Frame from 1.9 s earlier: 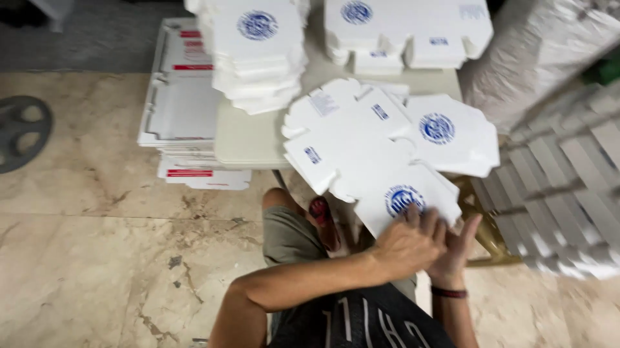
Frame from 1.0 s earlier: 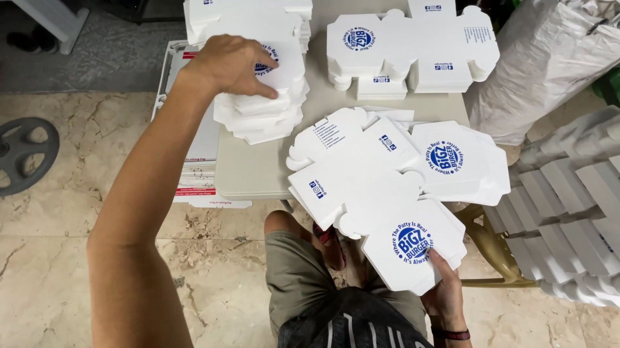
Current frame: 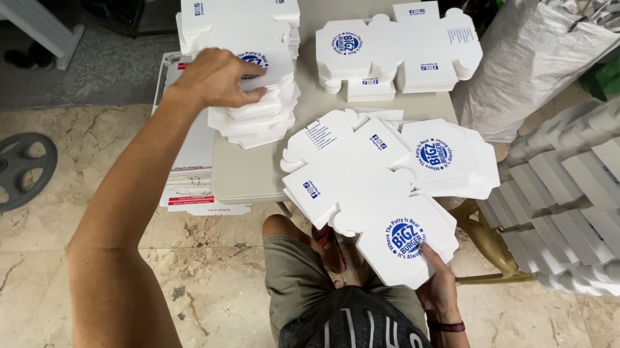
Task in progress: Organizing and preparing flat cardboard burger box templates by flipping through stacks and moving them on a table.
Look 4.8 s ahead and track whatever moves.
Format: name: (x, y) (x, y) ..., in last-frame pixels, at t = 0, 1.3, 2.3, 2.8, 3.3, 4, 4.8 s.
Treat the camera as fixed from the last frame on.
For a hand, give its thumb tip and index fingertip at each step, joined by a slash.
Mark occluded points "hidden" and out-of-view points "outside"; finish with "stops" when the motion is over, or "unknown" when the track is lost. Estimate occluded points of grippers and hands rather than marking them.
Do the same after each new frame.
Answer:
stack of white burger box templates: (368, 193) (368, 194) (354, 139) (359, 152) (359, 160) (338, 284) (344, 320)
left hand: (262, 91)/(261, 74) (326, 136)/(308, 118) (278, 138)/(263, 116) (279, 158)/(242, 107) (299, 164)/(278, 149) (251, 245)/(277, 226) (302, 260)/(308, 282)
right hand: (422, 246)/(422, 228) (427, 241)/(426, 233) (464, 156)/(493, 119) (472, 161)/(491, 129) (478, 156)/(488, 133) (448, 229)/(434, 251) (312, 305)/(345, 292)

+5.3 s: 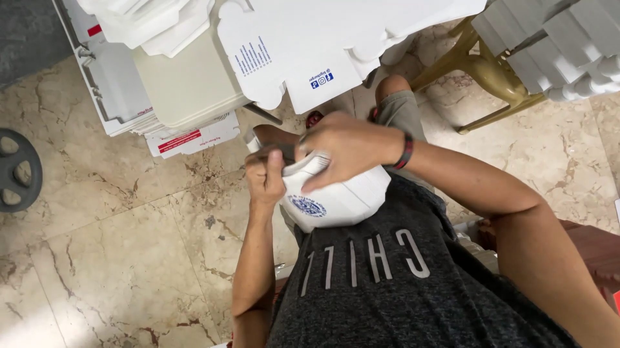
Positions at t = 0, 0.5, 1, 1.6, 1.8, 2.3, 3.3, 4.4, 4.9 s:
stack of white burger box templates: (329, 193) (326, 185) (320, 181) stops
left hand: (276, 150)/(281, 179) (265, 146)/(279, 176) (255, 144)/(273, 172) (257, 144)/(272, 173) (257, 146)/(273, 175) (261, 145)/(276, 175) stops
right hand: (300, 194)/(308, 169) (358, 191)/(344, 179) (353, 179)/(346, 178) (344, 183)/(330, 160) (347, 182)/(331, 160) (351, 167)/(334, 159) (349, 185)/(333, 159) (350, 169)/(331, 168) (343, 192)/(328, 167)

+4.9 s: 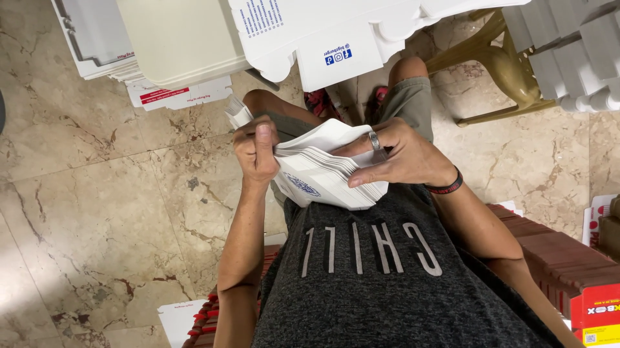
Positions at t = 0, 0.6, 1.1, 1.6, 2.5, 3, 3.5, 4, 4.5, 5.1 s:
right hand: (346, 185)/(334, 155) (347, 184)/(333, 153) (347, 172)/(326, 162) (342, 189)/(329, 157) (340, 188)/(328, 155) (342, 191)/(329, 157) (342, 188)/(330, 164) stops

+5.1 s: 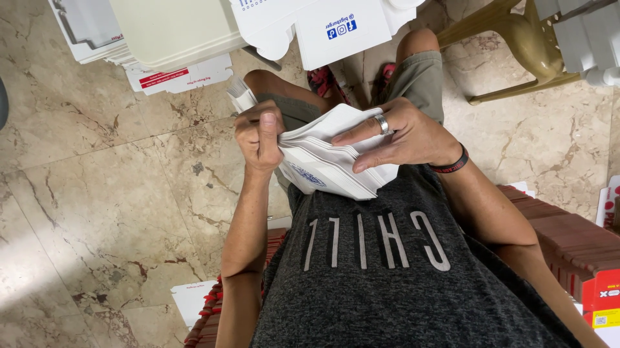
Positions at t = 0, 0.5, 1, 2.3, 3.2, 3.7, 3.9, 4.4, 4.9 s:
stack of white burger box templates: (329, 157) (333, 156) (314, 160) outside outside outside outside outside outside
left hand: (267, 113)/(281, 145) (297, 166)/(313, 117) (164, 192)/(159, 195) outside outside outside outside outside outside
right hand: (351, 170)/(335, 141) (346, 165)/(343, 96) (332, 152)/(337, 108) outside outside outside outside outside outside

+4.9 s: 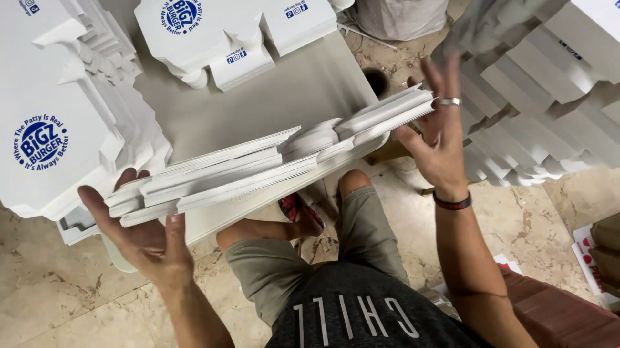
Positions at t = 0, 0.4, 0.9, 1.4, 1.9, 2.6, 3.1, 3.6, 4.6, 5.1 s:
stack of white burger box templates: (271, 159) (273, 140) (286, 129) outside outside outside outside stops
left hand: (174, 208)/(81, 190) (201, 192)/(103, 176) (201, 194)/(154, 171) (138, 9)/outside (140, 8)/outside (151, 13)/(154, 30) (135, 1)/(107, 23) (202, 78)/(144, 55) (197, 76)/(142, 49) (200, 76)/(147, 48)
right hand: (398, 125)/(436, 65) (397, 119)/(431, 57) (411, 100)/(427, 66) outside outside outside outside outside outside outside

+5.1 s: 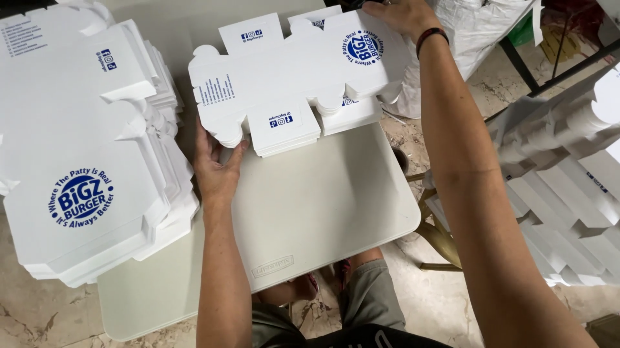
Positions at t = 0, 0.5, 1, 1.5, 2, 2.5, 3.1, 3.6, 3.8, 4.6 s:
stack of white burger box templates: (289, 75) (288, 74) (290, 72) (279, 93) stops
stack of white burger box templates: hidden hidden hidden outside (23, 169) (3, 177) (16, 173) outside outside (320, 336)
left hand: (243, 144)/(200, 113) (241, 139)/(196, 114) (241, 140)/(201, 113) (118, 307)/(74, 290) (58, 213)/(57, 210) (46, 217)/(70, 220) (53, 216)/(56, 214) (18, 223)/(55, 223) outside outside/(202, 343)
right hand: (366, 6)/(375, 10) (366, 18)/(377, 14) (371, 16)/(379, 13) (262, 125)/(261, 125) (120, 160)/(136, 143) (107, 155)/(132, 124) (86, 157)/(116, 133) (54, 127)/(86, 122) (19, 149)/(57, 140) outside/(303, 341)

